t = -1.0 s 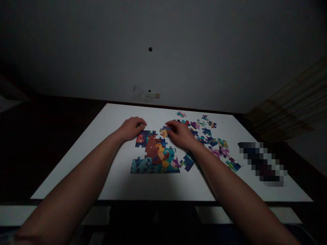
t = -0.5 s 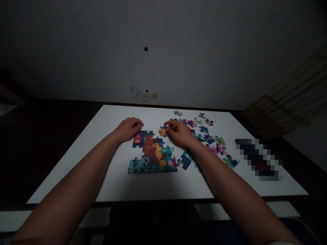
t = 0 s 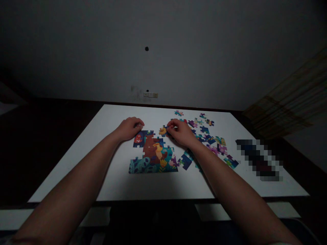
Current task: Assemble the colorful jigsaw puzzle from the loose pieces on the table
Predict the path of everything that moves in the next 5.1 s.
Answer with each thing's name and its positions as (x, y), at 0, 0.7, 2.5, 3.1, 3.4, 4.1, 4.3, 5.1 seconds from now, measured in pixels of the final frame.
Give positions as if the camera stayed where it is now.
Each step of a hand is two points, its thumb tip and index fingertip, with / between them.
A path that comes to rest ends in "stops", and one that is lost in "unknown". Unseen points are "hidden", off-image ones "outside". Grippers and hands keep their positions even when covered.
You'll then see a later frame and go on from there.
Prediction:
yellow and blue puzzle piece: (163, 131) (210, 113) (219, 133) (219, 133) (219, 133) (219, 133) (219, 133) hidden
right hand: (168, 129)/(166, 128) (211, 108)/(209, 107) (225, 123)/(219, 120) (231, 126)/(229, 126) (228, 125)/(225, 126) (225, 122)/(220, 123) (225, 124)/(219, 124) (217, 126)/(212, 126)

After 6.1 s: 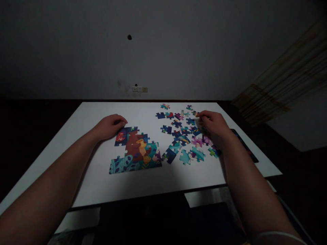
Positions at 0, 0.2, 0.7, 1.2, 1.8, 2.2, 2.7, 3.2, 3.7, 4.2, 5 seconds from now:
teal and navy puzzle piece: (191, 122) (191, 122) (191, 122) (194, 120) (191, 121) (195, 120) (195, 112) (193, 111) (190, 119) stops
right hand: (200, 118)/(196, 117) (200, 118)/(195, 117) (200, 118)/(196, 116) (189, 123)/(188, 118) (188, 124)/(185, 122) (190, 123)/(189, 116) (193, 114)/(196, 106) (195, 110)/(195, 107) (194, 117)/(190, 115) (212, 118)/(209, 116) (199, 122)/(201, 120)

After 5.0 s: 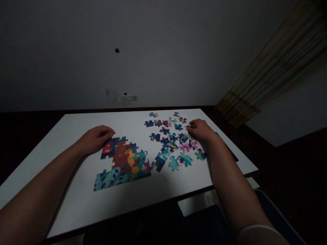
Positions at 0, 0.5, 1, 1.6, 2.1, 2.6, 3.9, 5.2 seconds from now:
dark blue patterned puzzle piece: (173, 136) (173, 136) (173, 136) (173, 136) (173, 136) (168, 132) (178, 127) hidden
right hand: (187, 128)/(189, 126) (187, 125)/(189, 123) (188, 126)/(188, 124) (175, 142)/(171, 134) (169, 146)/(166, 137) (167, 138)/(162, 129) (180, 124)/(180, 125) (161, 144)/(152, 140)

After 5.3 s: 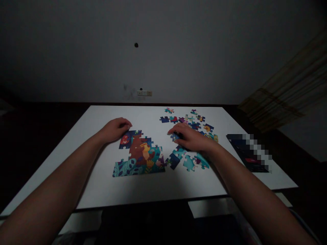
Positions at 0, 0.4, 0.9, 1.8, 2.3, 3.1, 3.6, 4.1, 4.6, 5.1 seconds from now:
navy edge puzzle piece: (175, 137) (185, 135) (184, 128) (189, 127) (182, 129) (176, 137) stops
right hand: (175, 141)/(167, 136) (180, 140)/(177, 136) (182, 131)/(176, 122) (186, 131)/(183, 125) (182, 125)/(183, 123) (183, 141)/(183, 134) (179, 145)/(178, 137) (182, 142)/(181, 136) (177, 144)/(179, 136) (176, 144)/(176, 137)

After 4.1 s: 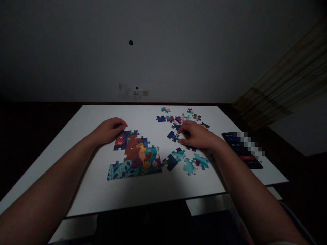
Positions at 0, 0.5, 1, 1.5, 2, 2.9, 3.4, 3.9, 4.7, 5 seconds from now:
navy edge puzzle piece: (173, 137) (173, 137) (174, 135) (170, 138) (169, 136) (169, 137) (168, 127) (159, 136) (173, 135) (174, 137)
left hand: (127, 127)/(126, 128) (127, 127)/(127, 128) (127, 127)/(127, 128) (127, 127)/(126, 128) (126, 127)/(127, 127) (126, 127)/(126, 128) (130, 123)/(129, 125) (153, 137)/(153, 142) (134, 127)/(132, 129) (133, 127)/(133, 128)
right hand: (179, 141)/(178, 135) (174, 143)/(176, 136) (174, 143)/(173, 137) (175, 142)/(173, 137) (175, 136)/(172, 131) (178, 137)/(171, 132) (171, 129)/(170, 123) (164, 142)/(163, 137) (174, 137)/(171, 133) (175, 135)/(174, 133)

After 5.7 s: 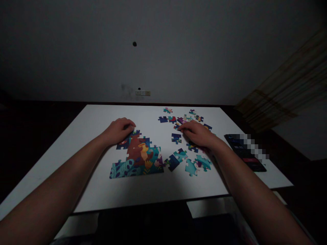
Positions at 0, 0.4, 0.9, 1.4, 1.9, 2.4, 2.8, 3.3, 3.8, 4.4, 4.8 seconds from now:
right hand: (185, 131)/(176, 131) (192, 126)/(185, 125) (192, 126)/(189, 126) (203, 123)/(210, 123) (204, 123)/(213, 123) (204, 120)/(211, 118) (201, 123)/(207, 121) (208, 135)/(215, 132) (214, 139)/(222, 139) (199, 128)/(207, 125) (200, 126)/(208, 124)

